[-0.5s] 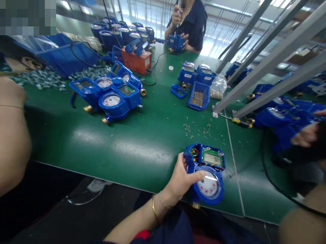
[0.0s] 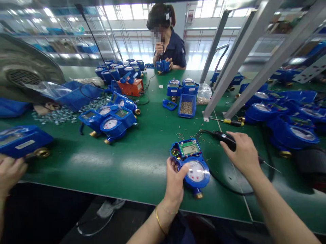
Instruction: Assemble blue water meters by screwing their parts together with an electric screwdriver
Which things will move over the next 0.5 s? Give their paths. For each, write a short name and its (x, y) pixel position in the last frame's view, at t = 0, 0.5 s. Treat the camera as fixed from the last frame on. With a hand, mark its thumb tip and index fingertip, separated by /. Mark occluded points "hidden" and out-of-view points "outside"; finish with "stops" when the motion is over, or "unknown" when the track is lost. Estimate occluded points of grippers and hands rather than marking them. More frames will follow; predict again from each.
black electric screwdriver: (237, 146) (243, 149)
right hand: (221, 143)/(225, 137) (199, 154)/(200, 157)

